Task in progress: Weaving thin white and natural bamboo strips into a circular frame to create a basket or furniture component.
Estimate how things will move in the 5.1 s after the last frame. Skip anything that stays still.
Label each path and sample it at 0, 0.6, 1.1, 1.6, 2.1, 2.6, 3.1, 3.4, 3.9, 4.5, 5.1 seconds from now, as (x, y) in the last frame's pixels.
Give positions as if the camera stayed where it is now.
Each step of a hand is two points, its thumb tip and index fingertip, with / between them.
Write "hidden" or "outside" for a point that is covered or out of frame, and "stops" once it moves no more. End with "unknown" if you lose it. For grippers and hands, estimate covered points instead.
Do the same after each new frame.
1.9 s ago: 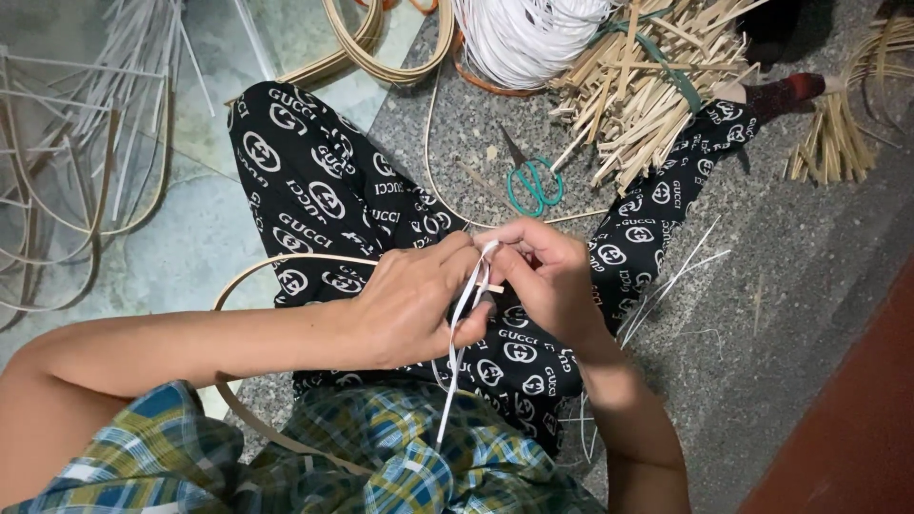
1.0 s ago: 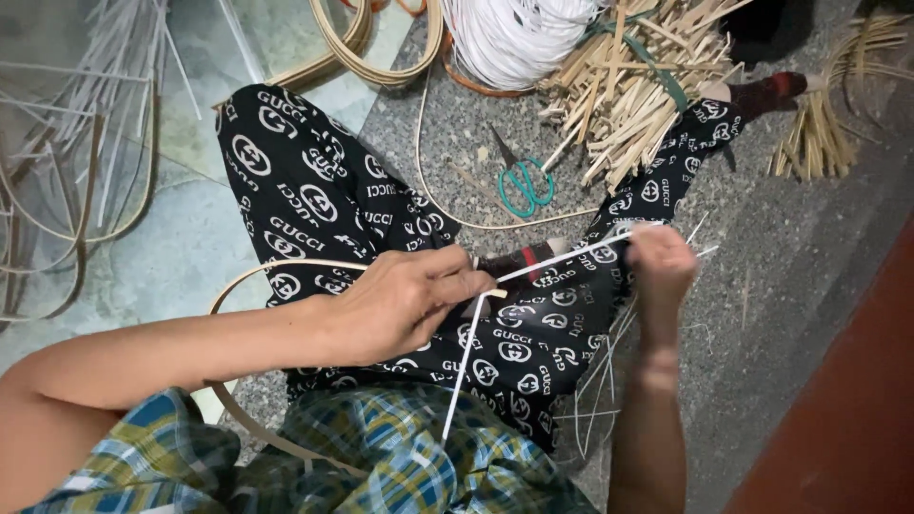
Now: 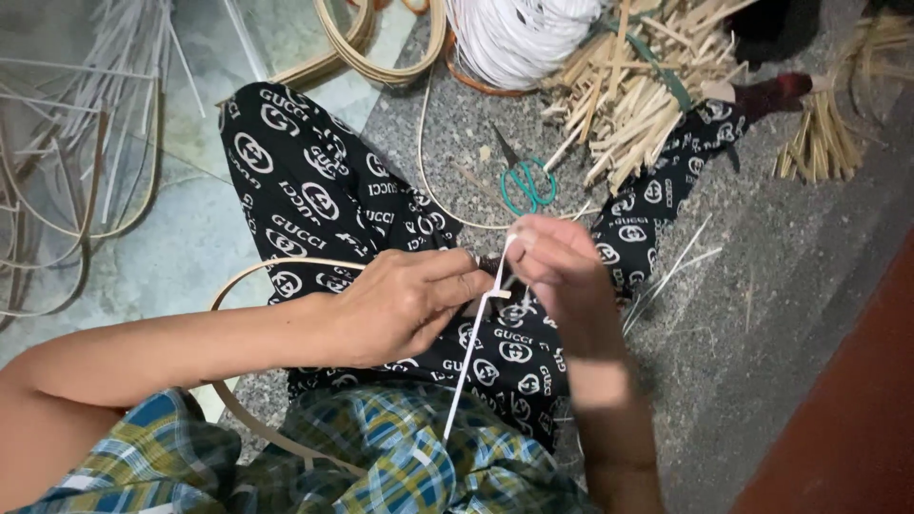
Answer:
U-shaped bamboo frame with white crossbar: (216, 304) (226, 302) (237, 288) (258, 375) (267, 377) (256, 308) (269, 365) (265, 372) (258, 376) (239, 354) (304, 344)
thin white strip: (507, 254) (520, 278) (502, 289) (520, 258) (506, 235) (603, 252) (535, 234) (537, 249) (533, 260) (527, 244) (681, 69)
left hand: (451, 305)/(490, 287) (446, 307)/(504, 279) (441, 268)/(488, 247) (481, 227)/(500, 215) (488, 236)/(509, 220) (408, 102)/(417, 90) (487, 205)/(504, 193) (488, 216)/(508, 204) (495, 235)/(514, 226) (484, 241)/(501, 235) (509, 199)/(526, 197)
right hand: (526, 246)/(512, 254) (533, 288)/(514, 308) (526, 303)/(519, 321) (553, 264)/(559, 235) (516, 236)/(509, 229) (811, 428)/(798, 396) (540, 238)/(539, 233) (541, 226)/(545, 222) (532, 233)/(531, 232) (511, 245)/(506, 224) (806, 184)/(847, 84)

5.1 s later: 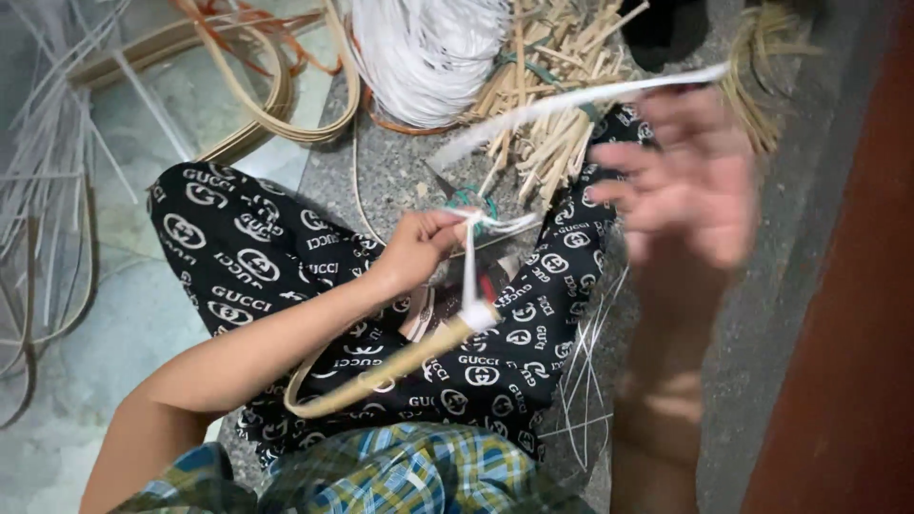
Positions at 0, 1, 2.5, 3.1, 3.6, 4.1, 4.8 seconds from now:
U-shaped bamboo frame with white crossbar: (291, 403) (239, 414) (169, 470) (190, 450) (296, 25) (205, 1) (370, 43)
thin white strip: (550, 106) (494, 251) (470, 308) (459, 220) (512, 236) (486, 222) (422, 205)
teal-handled scissors: (464, 201) (464, 201) (464, 201) (464, 201) (464, 201) (464, 201) (454, 259)
left hand: (465, 233)/(481, 227) (453, 240)/(470, 230) (487, 365)/(520, 361) (454, 303)/(473, 306) (314, 36)/(330, 30) (330, 25)/outside (394, 155)/(399, 133)
right hand: (666, 179)/(676, 96) (503, 299)/(504, 294) (416, 183)/(423, 179) (468, 59)/(466, 76) (567, 224)/(561, 242) (492, 234)/(489, 220) (434, 270)/(441, 253)

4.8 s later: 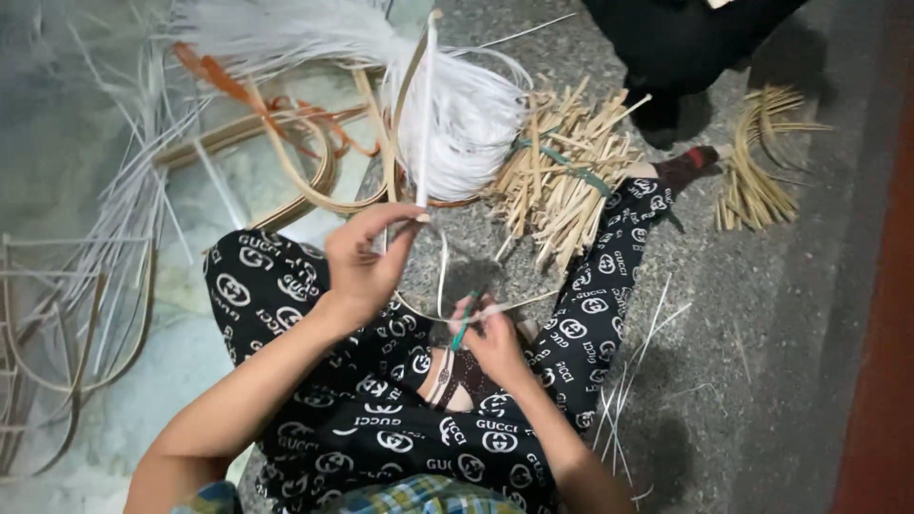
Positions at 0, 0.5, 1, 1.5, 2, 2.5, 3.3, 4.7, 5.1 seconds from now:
U-shaped bamboo frame with white crossbar: (396, 128) (327, 109) (357, 148) (131, 256) (95, 371) stops
thin white strip: (443, 264) (462, 233) (501, 270) (447, 240) stops
teal-handled scissors: (468, 317) (473, 411) (461, 322) (446, 337) (433, 324) (488, 302) (503, 285) stops
long curved bamboo strip: (414, 310) (414, 310) (414, 310) (414, 310) (414, 310) (412, 288) (347, 233) (374, 250) (349, 246)
short bamboo stick: hidden hidden hidden hidden hidden hidden hidden (585, 222) (588, 245)
left hand: (409, 226)/(413, 208) (392, 211)/(400, 204) (437, 276)/(443, 267) (289, 254)/(282, 234) (175, 258)/(140, 231) (458, 271)/(465, 265) (358, 321)/(403, 302) (458, 311)/(477, 293) (444, 317)/(465, 301)
right hand: (452, 327)/(459, 311) (460, 412)/(474, 407) (454, 346)/(440, 331) (472, 321)/(464, 323) (463, 324)/(480, 313) (496, 305)/(507, 284) (513, 292)/(513, 281) (536, 266)/(538, 261) (547, 283)/(548, 278)

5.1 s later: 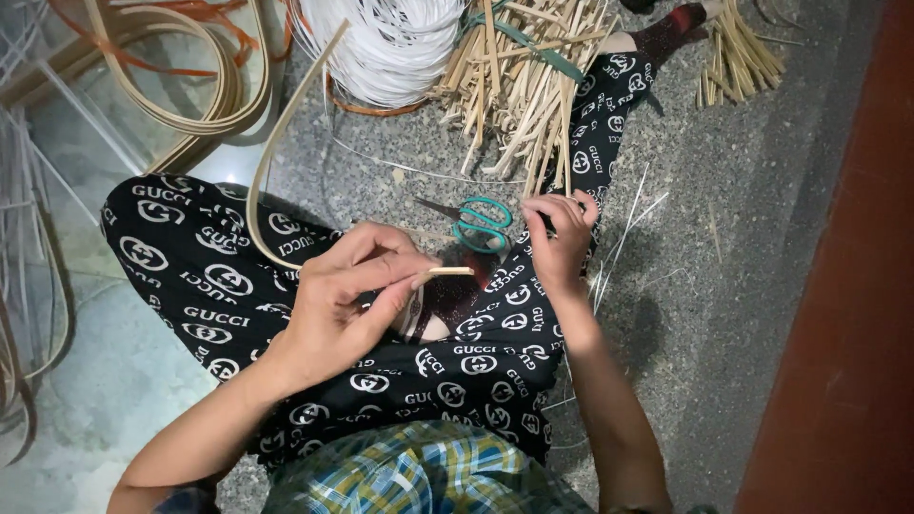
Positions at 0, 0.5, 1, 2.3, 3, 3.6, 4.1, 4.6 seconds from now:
long curved bamboo strip: (257, 240) (257, 259) (279, 268) (197, 274) (122, 251) (134, 251) (234, 252) (236, 246)
short bamboo stick: (567, 164) (432, 200) (409, 191) (440, 273) (362, 222) (363, 213) (177, 132) (466, 244)
thin white strip: hidden hidden hidden hidden hidden (437, 56) (493, 249) hidden
left hand: (408, 287)/(430, 265) (433, 277)/(444, 247) (429, 285)/(440, 253) (405, 289)/(414, 274) (341, 243)/(351, 226) (340, 237)/(350, 218) (200, 179)/(204, 156) (436, 257)/(450, 244)
right hand: (524, 212)/(524, 207) (495, 235)/(506, 228) (469, 271)/(483, 250) (456, 256)/(486, 258) (461, 50)/(463, 42) (445, 64)/(448, 62) (590, 292)/(589, 287) unknown

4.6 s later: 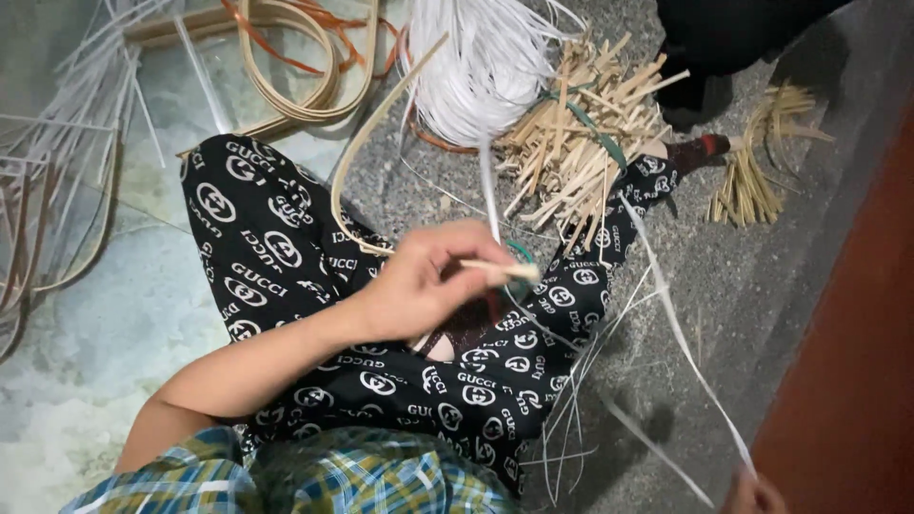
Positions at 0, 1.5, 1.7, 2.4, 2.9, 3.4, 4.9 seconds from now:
long curved bamboo strip: (340, 221) (312, 230) (315, 229) (284, 224) (284, 232) (253, 231) (259, 231)
short bamboo stick: (524, 271) (474, 268) (473, 272) (465, 283) (466, 275) (457, 284) (482, 301)
thin white strip: hidden (582, 375) (582, 376) (471, 287) (475, 279) (477, 259) (484, 277)
left hand: (497, 276)/(511, 267) (455, 279)/(473, 262) (455, 281)/(472, 265) (445, 291)/(466, 278) (446, 283)/(468, 272) (436, 292)/(455, 277) (445, 309)/(472, 293)

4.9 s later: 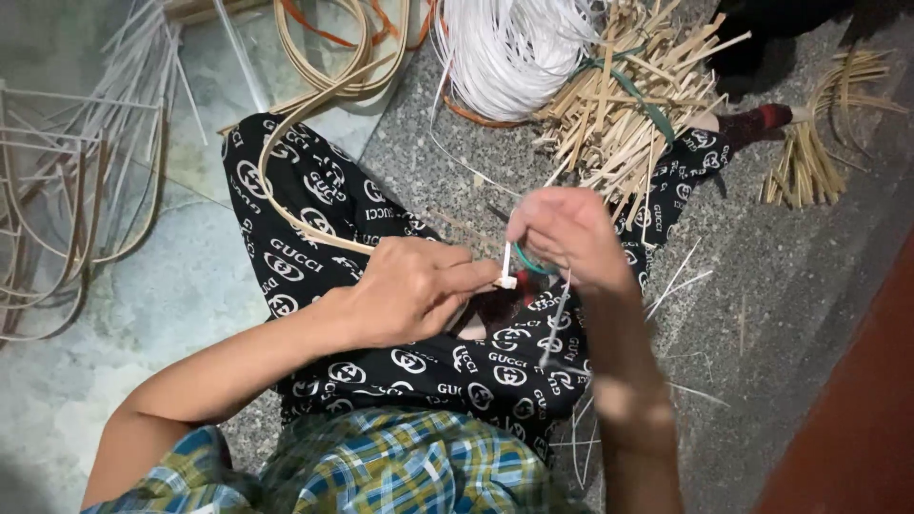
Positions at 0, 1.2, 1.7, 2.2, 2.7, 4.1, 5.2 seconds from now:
long curved bamboo strip: (271, 203) (275, 177) (308, 221) (297, 222) (301, 198) (432, 141) (411, 123)
short bamboo stick: (507, 283) (528, 303) (491, 311) (442, 322) (528, 373) (537, 85) (527, 110)
thin white strip: (510, 254) (531, 253) (562, 326) (519, 272) (551, 332) (463, 203) (473, 216)
left hand: (467, 289)/(496, 273) (500, 319)/(504, 284) (532, 338)/(542, 311) (417, 330)/(434, 300) (397, 363)/(427, 327) (425, 193)/(435, 168) (401, 185)/(408, 162)
right hand: (525, 216)/(515, 237) (555, 229)/(548, 245) (451, 294)/(422, 253) (515, 270)/(510, 248) (665, 331)/(660, 316) (490, 216)/(477, 217) (503, 171)/(490, 157)

